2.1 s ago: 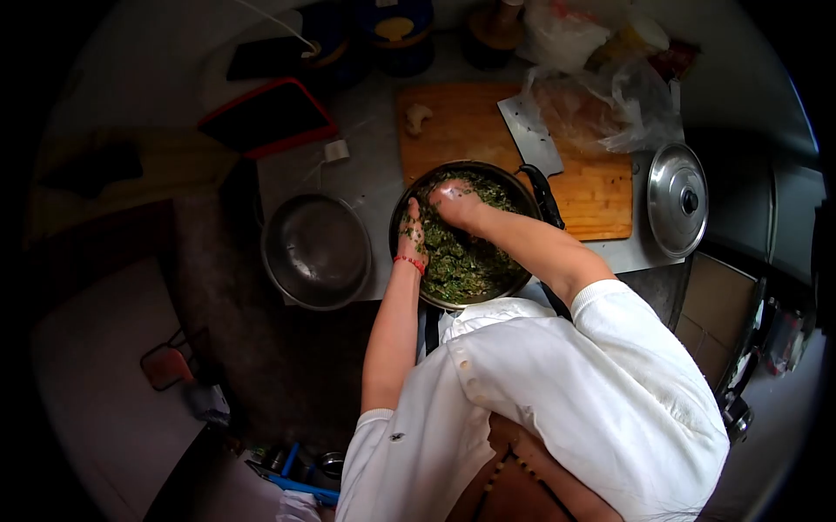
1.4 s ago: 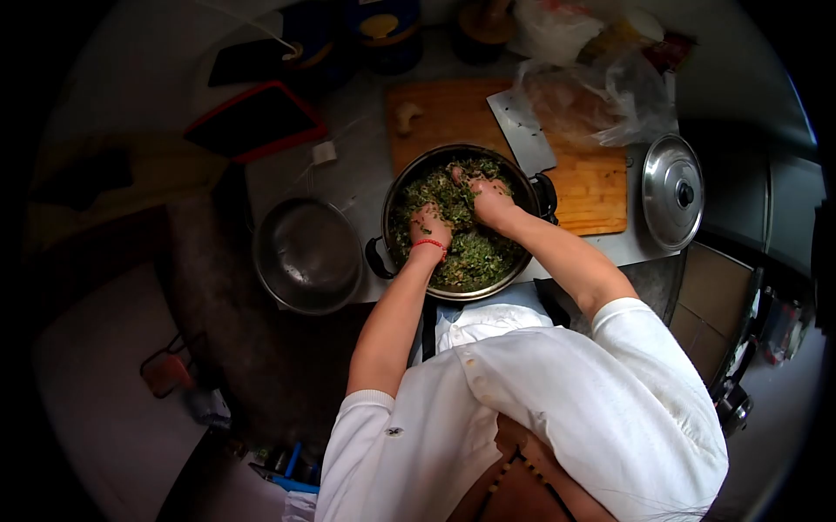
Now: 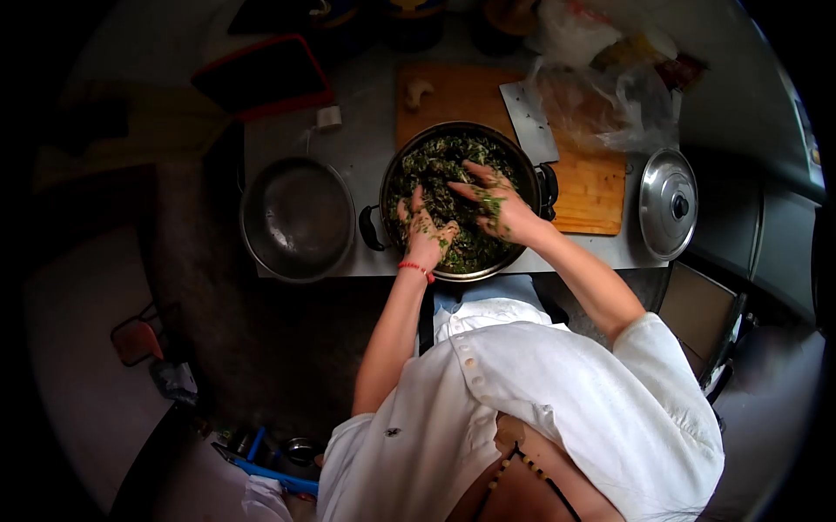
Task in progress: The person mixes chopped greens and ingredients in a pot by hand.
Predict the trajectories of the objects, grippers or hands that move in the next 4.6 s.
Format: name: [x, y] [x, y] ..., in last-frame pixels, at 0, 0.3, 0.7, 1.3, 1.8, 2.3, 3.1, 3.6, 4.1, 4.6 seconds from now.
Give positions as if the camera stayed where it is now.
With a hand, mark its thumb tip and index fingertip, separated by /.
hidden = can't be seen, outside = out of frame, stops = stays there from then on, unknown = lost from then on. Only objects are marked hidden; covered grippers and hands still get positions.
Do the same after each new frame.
left hand: [445, 219]/[420, 187] [405, 190]/[402, 196] [419, 170]/[419, 174] [445, 252]/[444, 236] [442, 216]/[437, 195] [405, 161]/[412, 160] [448, 251]/[443, 240] [459, 218]/[446, 214] [463, 143]/[456, 146] [457, 223]/[460, 189]
right hand: [482, 209]/[464, 180] [499, 172]/[504, 162] [466, 162]/[456, 159] [492, 253]/[481, 241] [492, 206]/[487, 194] [467, 146]/[458, 141] [490, 248]/[483, 242] [481, 221]/[480, 209] [517, 188]/[511, 184] [476, 238]/[472, 213]

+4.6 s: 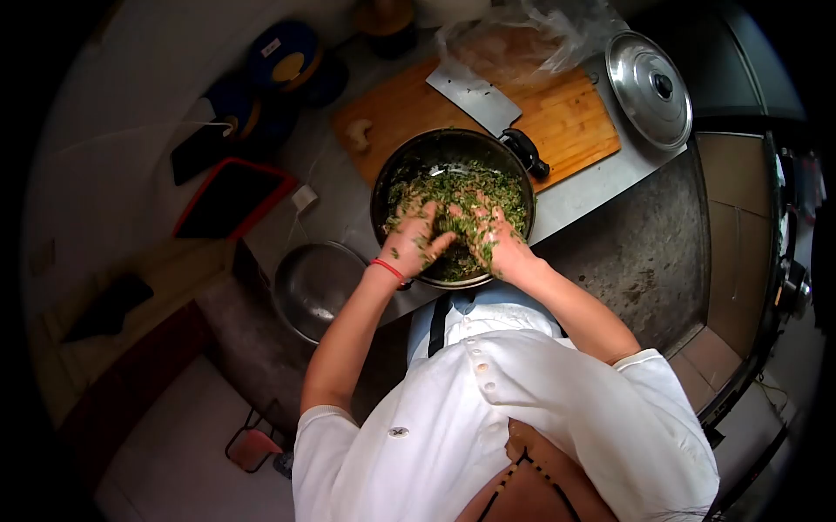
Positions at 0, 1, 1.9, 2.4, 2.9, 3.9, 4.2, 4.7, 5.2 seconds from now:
left hand: [450, 235]/[436, 204] [433, 215]/[427, 201] [453, 259]/[448, 250] [439, 240]/[431, 228] [445, 235]/[437, 225] [487, 156]/[484, 149] [482, 165]/[485, 162] [417, 243]/[418, 236] [431, 219]/[434, 210]
right hand: [475, 239]/[458, 219] [507, 196]/[503, 179] [491, 264]/[485, 255] [488, 237]/[480, 234] [476, 217]/[469, 215] [523, 209]/[502, 197] [508, 187]/[492, 181] [451, 276]/[450, 268] [463, 253]/[465, 241]

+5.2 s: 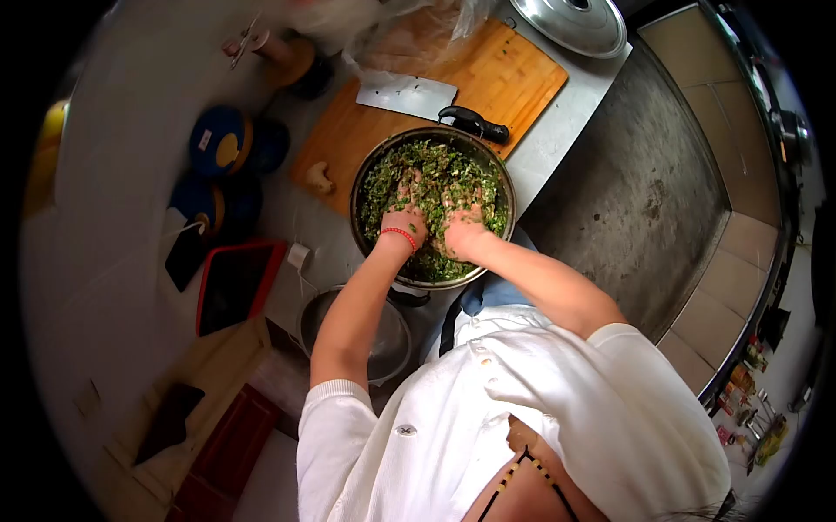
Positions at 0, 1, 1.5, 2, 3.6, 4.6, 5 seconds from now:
chopped greens mixture: [434, 209] [428, 208] [422, 222] [432, 218] [431, 207] [441, 216] [437, 211]
left hand: [415, 226]/[416, 217] [420, 202]/[433, 215] [405, 271]/[408, 258] [396, 252]/[400, 237] [373, 201]/[371, 194] [443, 244]/[440, 243] [432, 233]/[431, 231]
right hand: [458, 245]/[456, 233] [435, 205]/[435, 212] [383, 169]/[380, 166] [368, 220]/[376, 218] [436, 152]/[440, 148] [481, 224]/[465, 221] [470, 211]/[466, 209]

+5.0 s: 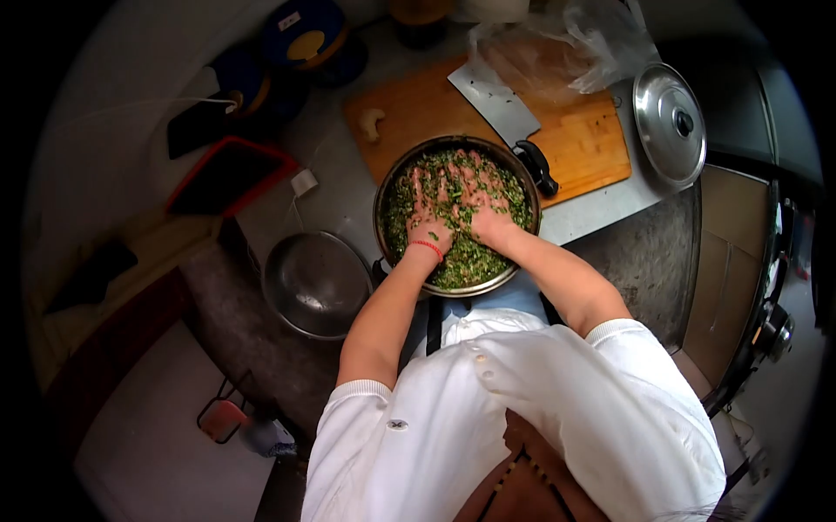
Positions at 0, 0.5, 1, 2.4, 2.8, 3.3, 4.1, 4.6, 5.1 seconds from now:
left hand: [442, 235]/[440, 232] [450, 265]/[449, 248] [445, 236]/[443, 215] [444, 231]/[433, 218] [446, 245]/[442, 232] [443, 227]/[440, 233] [394, 184]/[398, 188] [456, 251]/[445, 207] [432, 220]/[427, 189]
right hand: [487, 237]/[482, 232] [486, 266]/[484, 260] [475, 224]/[468, 215] [474, 222]/[456, 209] [491, 234]/[487, 230] [473, 225]/[473, 227] [443, 155]/[455, 149] [480, 241]/[463, 221] [472, 220]/[469, 215]

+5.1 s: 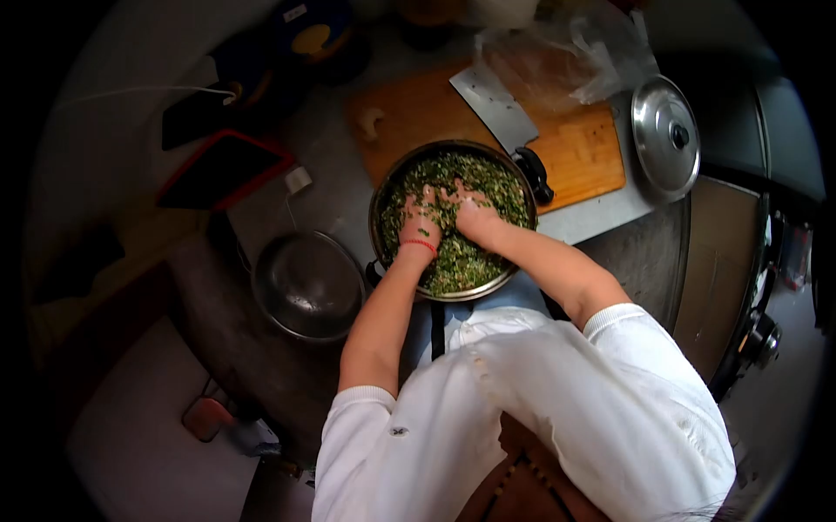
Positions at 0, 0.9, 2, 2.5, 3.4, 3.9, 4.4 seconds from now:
left hand: [428, 223]/[424, 191] [463, 151]/[452, 148] [438, 226]/[433, 194] [435, 157]/[427, 158] [428, 246]/[423, 248] [454, 239]/[441, 224] [429, 287]/[426, 272]
right hand: [469, 224]/[465, 219] [487, 168]/[484, 166] [492, 240]/[495, 218] [496, 165]/[493, 167] [470, 265]/[467, 260] [467, 199]/[454, 186] [398, 200]/[394, 205]

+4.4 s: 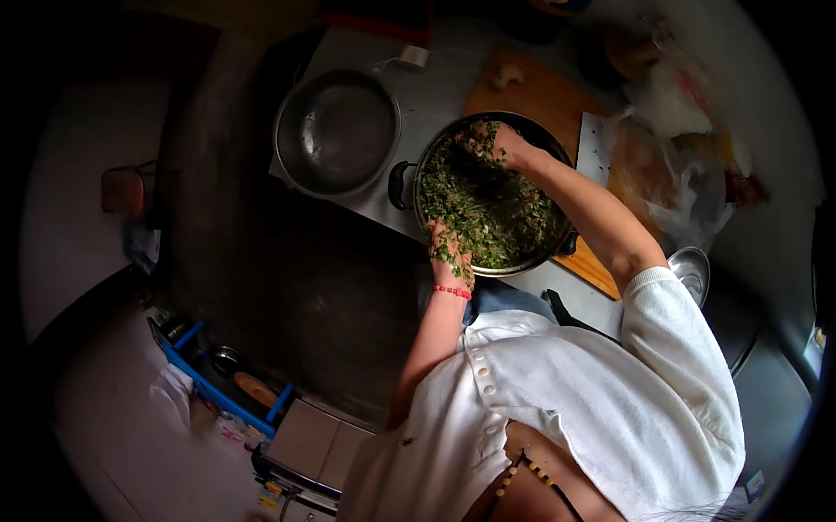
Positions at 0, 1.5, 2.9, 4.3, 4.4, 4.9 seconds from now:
left hand: [440, 221]/[444, 211] [510, 238]/[507, 230] [462, 133]/[456, 136] [474, 192]/[482, 177] [474, 183]/[477, 166] [470, 175]/[463, 158]
right hand: [474, 142]/[468, 143] [527, 216]/[515, 198] [536, 150]/[538, 145] [515, 239]/[508, 221] [500, 242]/[495, 215] [479, 217]/[468, 191]

